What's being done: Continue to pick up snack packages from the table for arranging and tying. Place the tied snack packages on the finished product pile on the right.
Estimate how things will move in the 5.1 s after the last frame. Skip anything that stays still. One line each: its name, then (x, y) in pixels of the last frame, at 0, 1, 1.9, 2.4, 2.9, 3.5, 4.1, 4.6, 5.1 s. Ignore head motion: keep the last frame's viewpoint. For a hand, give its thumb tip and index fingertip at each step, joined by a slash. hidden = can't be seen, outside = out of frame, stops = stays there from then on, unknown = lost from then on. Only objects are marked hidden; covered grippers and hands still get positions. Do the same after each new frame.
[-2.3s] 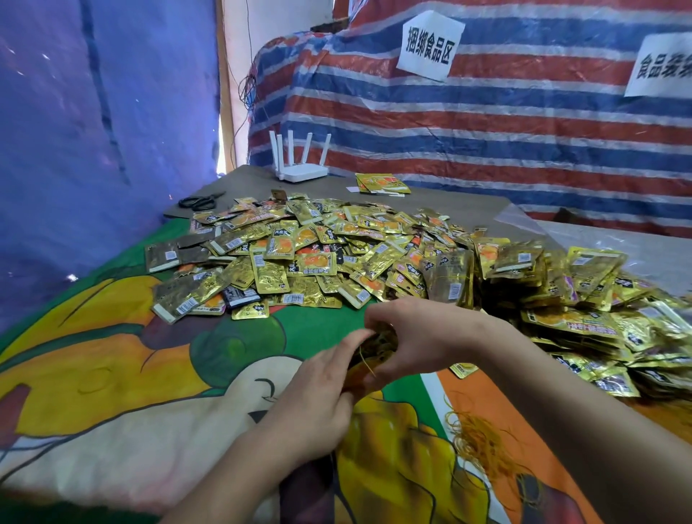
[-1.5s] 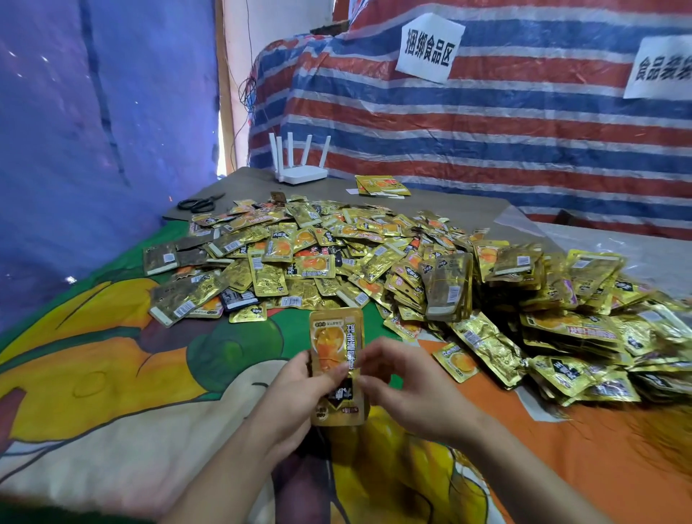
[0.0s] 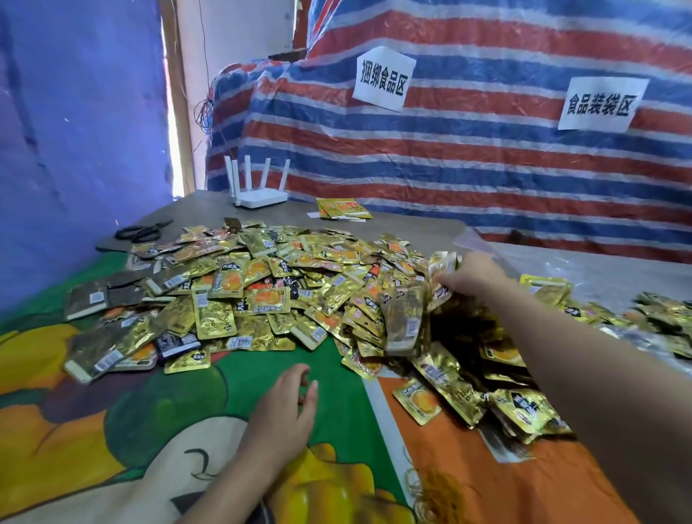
bundle of gold snack packets: hidden hidden (222, 335) (196, 294) (245, 291) (213, 306) (272, 320) (215, 367) (192, 402)
left hand: (316, 380)/(311, 364) (271, 345)/(269, 361) (218, 316)/(236, 312) (200, 290)/(191, 291) (233, 292)/(217, 287) (221, 291)/(201, 272) (272, 307)/(261, 311) (232, 351)/(209, 336) (203, 382)/(194, 357)
right hand: (436, 273)/(462, 280) (334, 369)/(328, 375) (284, 333)/(283, 322) (308, 271)/(313, 274) (306, 334)/(318, 327) (299, 332)/(305, 323) (307, 324)/(312, 332) (298, 358)/(289, 356) (320, 392)/(307, 384)

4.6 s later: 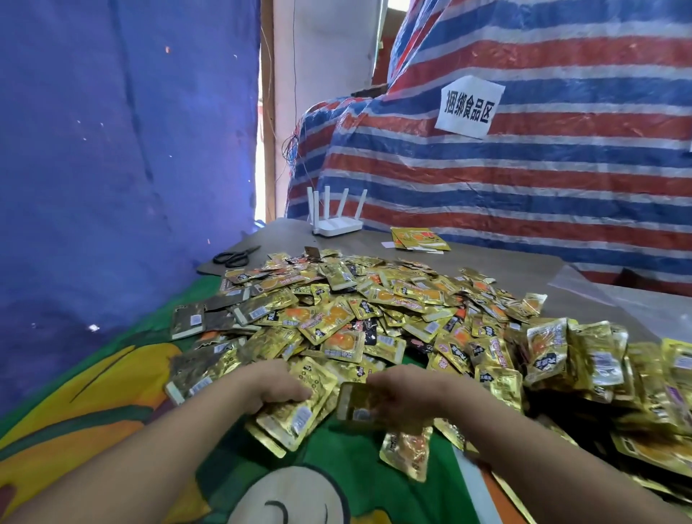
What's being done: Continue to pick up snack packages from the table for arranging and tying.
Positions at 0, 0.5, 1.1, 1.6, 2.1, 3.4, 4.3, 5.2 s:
bundle of gold snack packets: (294, 406) (272, 444) (286, 446) (354, 437) (389, 464) (383, 507) (384, 508) outside
left hand: (312, 392)/(289, 371) (285, 425)/(276, 394) (294, 430)/(295, 408) (346, 429)/(346, 418) (386, 496)/(368, 432) outside/(381, 491) outside/(383, 497) outside/(401, 507)
right hand: (380, 411)/(371, 407) (404, 457)/(388, 442) (377, 419)/(378, 415) (386, 392)/(381, 386) (373, 475)/(395, 437) outside outside (521, 519)/outside

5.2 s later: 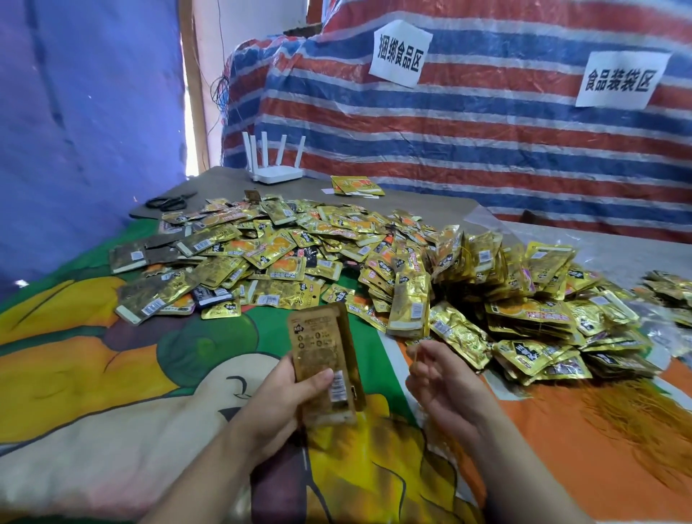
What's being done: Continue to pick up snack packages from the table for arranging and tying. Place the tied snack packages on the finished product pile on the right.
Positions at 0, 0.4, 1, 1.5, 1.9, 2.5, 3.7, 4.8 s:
bundle of gold snack packets: (324, 365) (324, 370) (328, 376) (349, 354) (343, 367) (327, 361) (489, 238) (445, 333)
yellow rubber band: (413, 352) (398, 356) (411, 354) (349, 346) (345, 364) (337, 355) hidden hidden
left hand: (333, 380)/(334, 356) (339, 383)/(335, 360) (345, 391)/(332, 360) (328, 375)/(341, 302) (336, 394)/(344, 341) (338, 376)/(316, 345) (317, 319)/(312, 312) (311, 325)/(312, 324)
right hand: (415, 345)/(414, 352) (390, 344)/(391, 356) (401, 356)/(412, 351) (348, 366)/(338, 319) (345, 379)/(332, 334) (351, 356)/(359, 345) (488, 223)/(499, 232) (434, 311)/(459, 316)

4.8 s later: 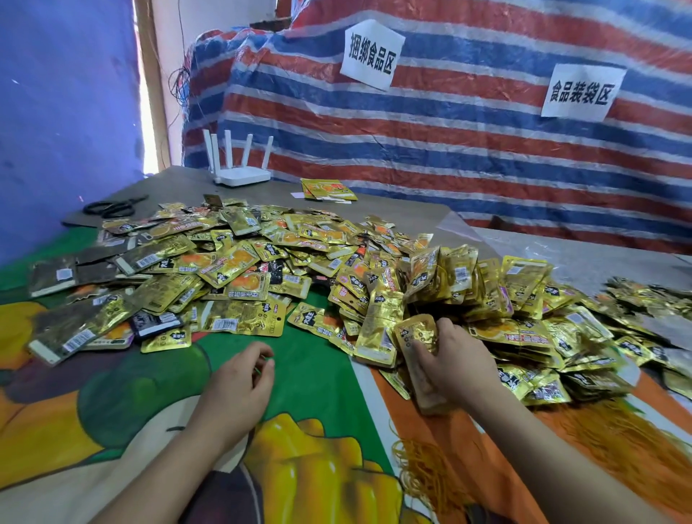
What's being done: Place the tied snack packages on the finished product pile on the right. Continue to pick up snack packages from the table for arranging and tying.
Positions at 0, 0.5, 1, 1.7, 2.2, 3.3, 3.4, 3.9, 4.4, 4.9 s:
bundle of gold snack packets: (423, 362) (427, 349) stops
bundle of gold snack packets: hidden hidden (270, 318) (262, 336) (175, 290) (80, 314) (75, 341) (83, 345) (164, 338) (265, 370)
left hand: (273, 357)/(274, 356) (273, 345)/(274, 349) (254, 329)/(261, 308) (256, 356)/(254, 320) (187, 296)/(164, 267) (83, 329)/(93, 308) (75, 355)/(83, 327) (75, 363)/(67, 333) (176, 331)/(168, 319) (264, 400)/(237, 352)
right hand: (411, 336)/(437, 340) (384, 324)/(394, 321) (242, 272)/(251, 270) (281, 304)/(279, 296) (232, 322)/(213, 306) (214, 308)/(206, 296) (189, 307)/(178, 295) (186, 314)/(162, 298) (225, 314)/(232, 310) (237, 393)/(258, 360)

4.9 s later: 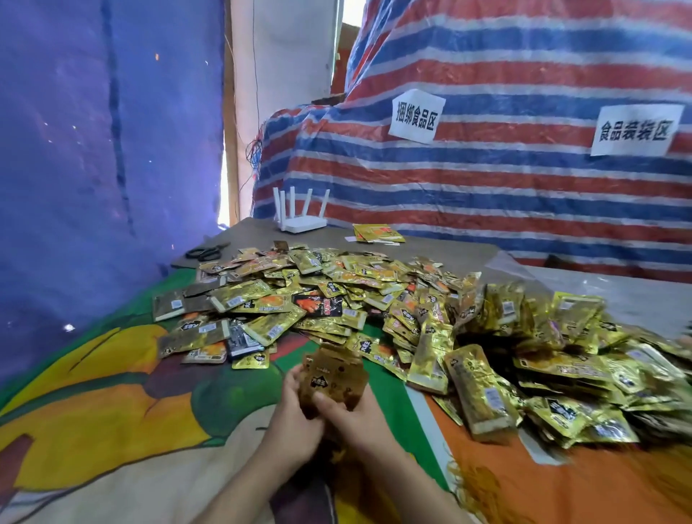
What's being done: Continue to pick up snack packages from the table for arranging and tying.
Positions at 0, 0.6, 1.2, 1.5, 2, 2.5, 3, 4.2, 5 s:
bundle of gold snack packets: (333, 384) (342, 392) (339, 404) (338, 405) (339, 405) (339, 405) (349, 409) (368, 416) (380, 434)
yellow rubber band: hidden hidden hidden hidden hidden (452, 442) (440, 402) (373, 409) (382, 419)
left hand: (332, 410)/(311, 367) (339, 415)/(323, 366) (346, 425)/(336, 396) (346, 425)/(336, 396) (344, 425)/(338, 398) (345, 424)/(337, 399) (356, 426)/(359, 403) (347, 442)/(370, 385) (382, 459)/(359, 425)
right hand: (312, 399)/(328, 375) (336, 420)/(343, 374) (378, 395)/(377, 385) (469, 446)/(467, 447) (455, 455)/(460, 460) (451, 423)/(449, 430) (437, 391)/(431, 380) (365, 434)/(360, 390) (412, 437)/(400, 408)

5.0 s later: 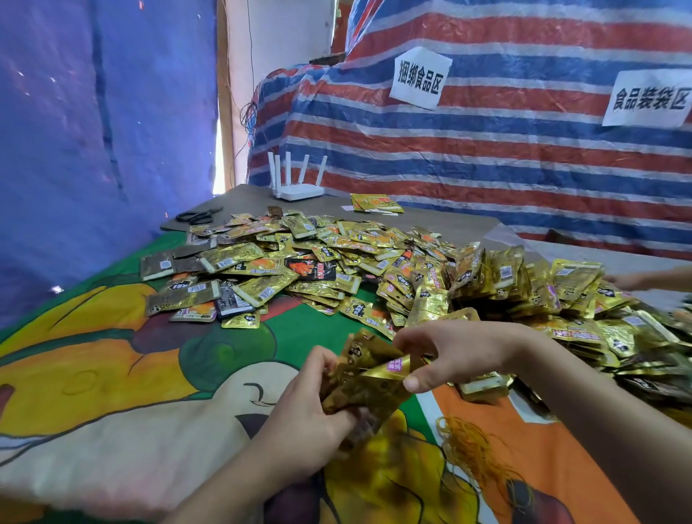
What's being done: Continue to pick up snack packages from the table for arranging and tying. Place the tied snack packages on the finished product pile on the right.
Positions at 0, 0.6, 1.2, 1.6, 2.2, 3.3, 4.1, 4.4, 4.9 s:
bundle of gold snack packets: (368, 387) (356, 384) (361, 351) (351, 360) (372, 341) (405, 305) (433, 269) (424, 269) (415, 267)
yellow rubber band: (370, 373) hidden hidden (351, 358) hidden hidden hidden hidden hidden
left hand: (369, 411)/(346, 378) (353, 384)/(335, 364) (344, 373)/(342, 388) (361, 366)/(331, 334) (350, 333)/(347, 313) (333, 302)/(326, 299) (308, 315)/(305, 308) (309, 314)/(308, 310) (311, 314)/(310, 312)
right hand: (400, 387)/(390, 364) (335, 374)/(390, 314) (321, 383)/(325, 382) (377, 336)/(377, 331) (376, 327)/(357, 325) (408, 285)/(422, 286) (422, 256)/(437, 256) (416, 256)/(427, 255) (406, 250)/(420, 240)

